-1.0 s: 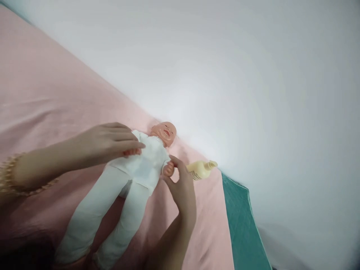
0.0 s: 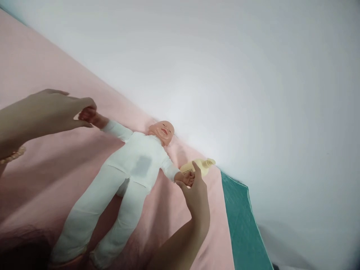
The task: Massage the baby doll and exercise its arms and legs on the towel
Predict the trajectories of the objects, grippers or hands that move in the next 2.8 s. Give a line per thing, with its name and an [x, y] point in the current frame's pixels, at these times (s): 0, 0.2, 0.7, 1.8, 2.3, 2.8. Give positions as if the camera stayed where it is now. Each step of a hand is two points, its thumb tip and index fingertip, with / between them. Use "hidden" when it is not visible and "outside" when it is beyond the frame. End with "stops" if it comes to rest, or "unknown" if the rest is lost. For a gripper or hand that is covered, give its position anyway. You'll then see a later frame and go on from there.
left hand: [96, 119]/[86, 112] [125, 142]/[129, 137] [135, 160]/[143, 155] unknown
right hand: [164, 151]/[166, 137] [162, 174]/[173, 149] [138, 173]/[147, 147] [156, 130]/[161, 129] [175, 176]/[181, 158] [146, 177]/[147, 154]

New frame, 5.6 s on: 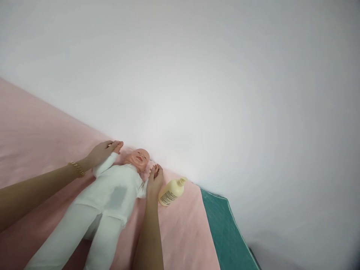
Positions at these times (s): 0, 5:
right hand: [150, 165]/[155, 162] [126, 235]/[137, 210]

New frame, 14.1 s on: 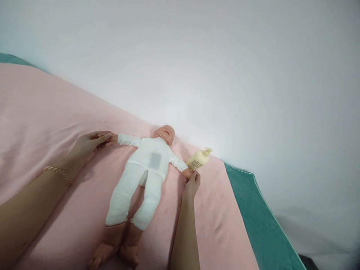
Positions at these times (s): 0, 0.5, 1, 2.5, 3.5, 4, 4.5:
right hand: [174, 148]/[170, 147] [193, 169]/[191, 168] [194, 172]/[193, 169] [194, 172]/[196, 168] [178, 167]/[181, 158] [195, 172]/[190, 173] [191, 171]/[189, 169]

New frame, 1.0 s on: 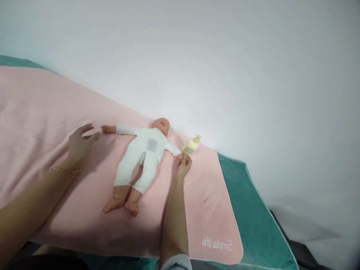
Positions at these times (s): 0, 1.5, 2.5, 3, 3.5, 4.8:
right hand: [186, 156]/[187, 154] [186, 155]/[189, 153] [172, 149]/[175, 144] [187, 157]/[184, 158] [184, 154]/[182, 153] unknown

